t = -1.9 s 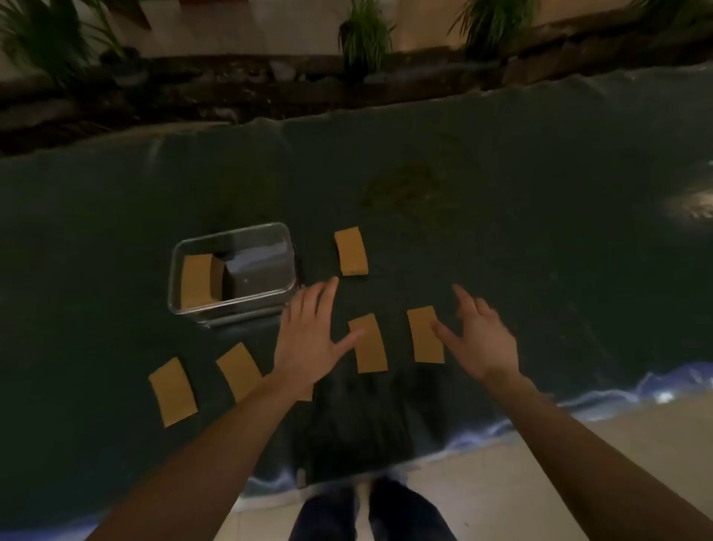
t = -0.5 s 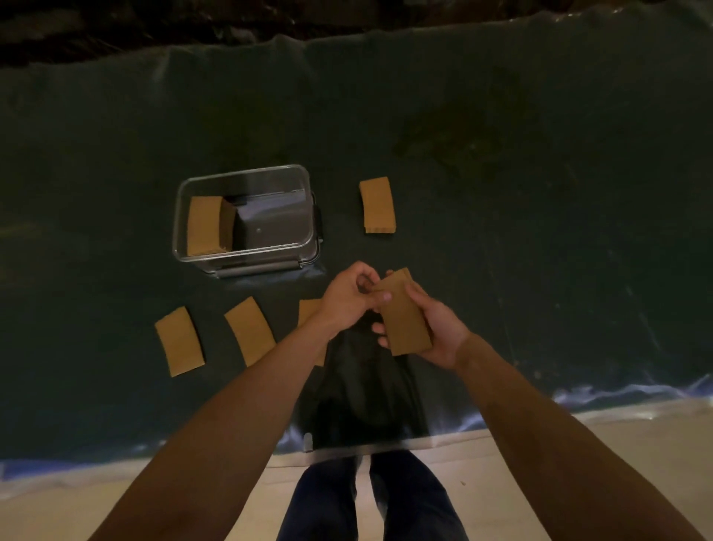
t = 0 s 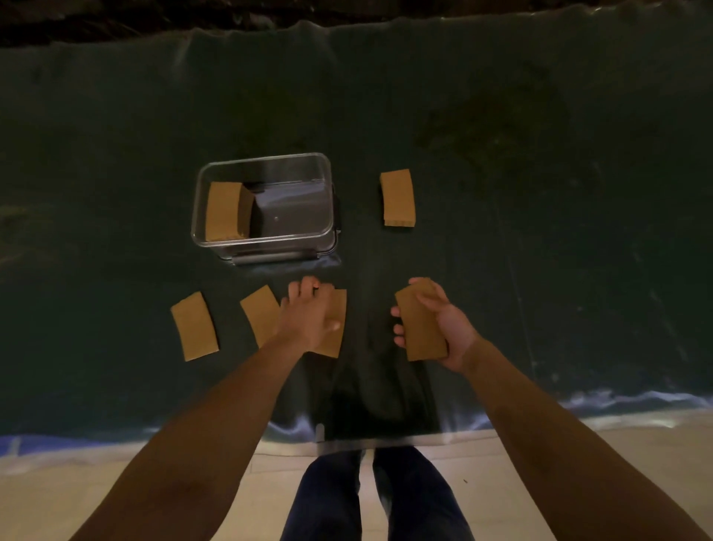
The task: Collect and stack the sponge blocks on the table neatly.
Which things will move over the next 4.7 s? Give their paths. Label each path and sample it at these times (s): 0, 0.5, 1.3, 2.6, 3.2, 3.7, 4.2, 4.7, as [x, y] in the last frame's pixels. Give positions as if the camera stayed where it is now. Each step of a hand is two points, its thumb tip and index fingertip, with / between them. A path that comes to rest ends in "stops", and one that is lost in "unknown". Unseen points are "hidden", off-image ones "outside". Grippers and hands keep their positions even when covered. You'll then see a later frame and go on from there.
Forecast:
flat tan sponge block: [421, 321] [385, 324] [334, 357] hidden hidden hidden hidden hidden
flat tan sponge block: [331, 323] [251, 332] [243, 334] [192, 350] hidden hidden hidden hidden
flat tan sponge block: [195, 326] [195, 326] [195, 326] [197, 328] [298, 328] [348, 300] [422, 230] [432, 209]
left hand: [334, 318]/[328, 288] [248, 304]/[246, 287] [323, 291]/[315, 286] [218, 327]/[197, 287] [289, 295]/[296, 286] [353, 285]/[347, 226] [422, 272]/[449, 179] [430, 246]/[453, 166]
right hand: [418, 294]/[408, 283] [379, 290]/[373, 287] [337, 272]/[301, 302] [320, 278]/[309, 284] [316, 277]/[290, 303] [360, 249]/[332, 268] [421, 189]/[392, 206] [409, 182]/[401, 190]

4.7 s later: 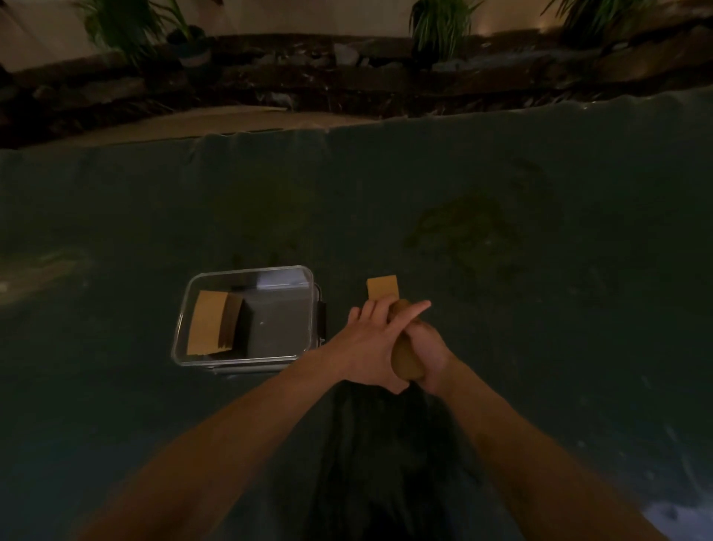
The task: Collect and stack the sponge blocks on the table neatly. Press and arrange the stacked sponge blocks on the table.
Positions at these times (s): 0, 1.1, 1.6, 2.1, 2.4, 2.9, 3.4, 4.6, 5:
stack of tan sponge blocks: [383, 290] [382, 306] [385, 307] [378, 323] [331, 347] [179, 457] [202, 457] [198, 462] [203, 465]
left hand: [405, 385]/[428, 301] [370, 293]/[367, 296] [371, 293]/[371, 302] [373, 301]/[340, 286] [335, 341]/[326, 326] [161, 455]/[165, 448] [160, 450]/[181, 446] [128, 456]/[155, 430] [164, 466]/[178, 435]
right hand: [384, 313]/[379, 312] [388, 293]/[402, 288] [380, 298]/[401, 298] [371, 325]/[386, 309] [327, 373]/[332, 343] [154, 499]/[173, 452] [181, 483]/[192, 446] [189, 483]/[200, 444] [188, 488]/[196, 445]

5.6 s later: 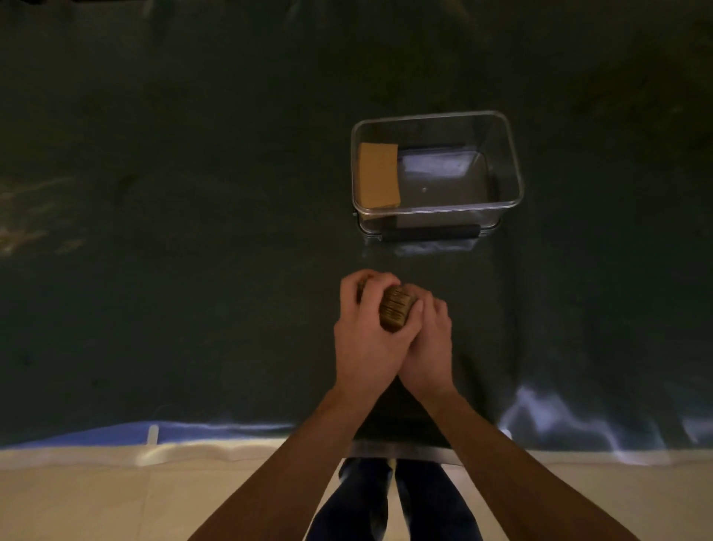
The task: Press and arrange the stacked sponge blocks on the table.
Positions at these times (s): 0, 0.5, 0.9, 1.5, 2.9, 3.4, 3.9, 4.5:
stack of tan sponge blocks: [392, 306] [396, 319] [388, 313] [392, 323] [405, 322] [403, 325] [406, 331] [406, 334]
left hand: [417, 307]/[399, 280] [415, 322]/[400, 293] [410, 320]/[393, 292] [383, 309]/[375, 300] [381, 343]/[381, 310] [382, 348]/[377, 311] [384, 351]/[378, 318] [387, 355]/[378, 322]
right hand: [382, 319]/[394, 292] [383, 332]/[393, 311] [383, 329]/[388, 319] [397, 341]/[403, 305] [420, 346]/[432, 313] [420, 343]/[433, 314] [419, 351]/[430, 319] [428, 368]/[441, 310]

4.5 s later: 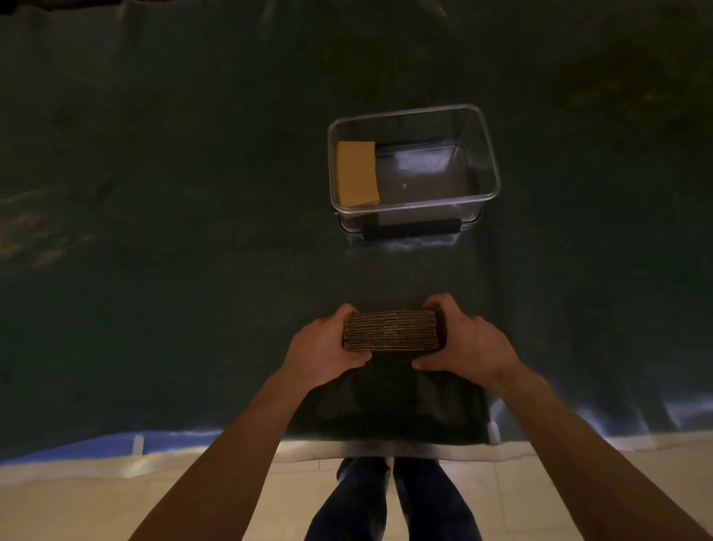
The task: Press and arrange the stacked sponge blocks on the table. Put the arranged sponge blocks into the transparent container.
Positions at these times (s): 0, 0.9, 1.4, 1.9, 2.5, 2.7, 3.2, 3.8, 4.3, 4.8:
stack of tan sponge blocks: [390, 331] [380, 310] [384, 326] [380, 301] [414, 267] [453, 236] [558, 152] [543, 138] [526, 66] [518, 67]
left hand: [372, 354]/[362, 320] [379, 334]/[375, 290] [386, 347]/[380, 299] [388, 316]/[356, 243] [437, 199]/[424, 187] [495, 154]/[469, 154] [610, 64]/[570, 80] [578, 36]/[554, 47] outside [515, 149]/outside
right hand: [412, 364]/[424, 306] [373, 334]/[389, 292] [375, 342]/[388, 305] [370, 321]/[387, 300] [385, 277]/[410, 235] [437, 246]/[428, 192] [559, 117]/[519, 92] [518, 126]/[498, 64] [518, 22]/[472, 60] [506, 14]/[455, 63]

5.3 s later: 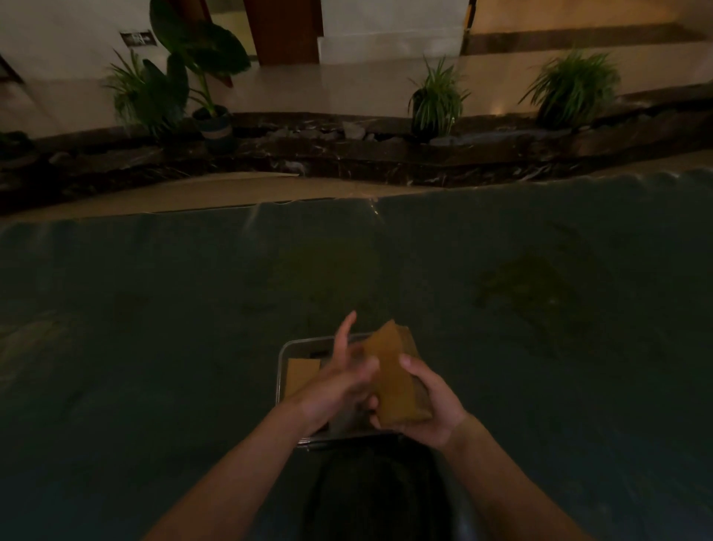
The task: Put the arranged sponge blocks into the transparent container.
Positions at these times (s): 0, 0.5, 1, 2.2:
stack of tan sponge blocks: [397, 375] [386, 374] [389, 357] [396, 384]
left hand: [394, 377]/[371, 317] [376, 363]/[376, 364] [387, 350]/[377, 349] [388, 382]/[388, 383]
right hand: [394, 365]/[362, 358] [390, 357]/[360, 355] [385, 357]/[392, 353] [416, 362]/[409, 356]

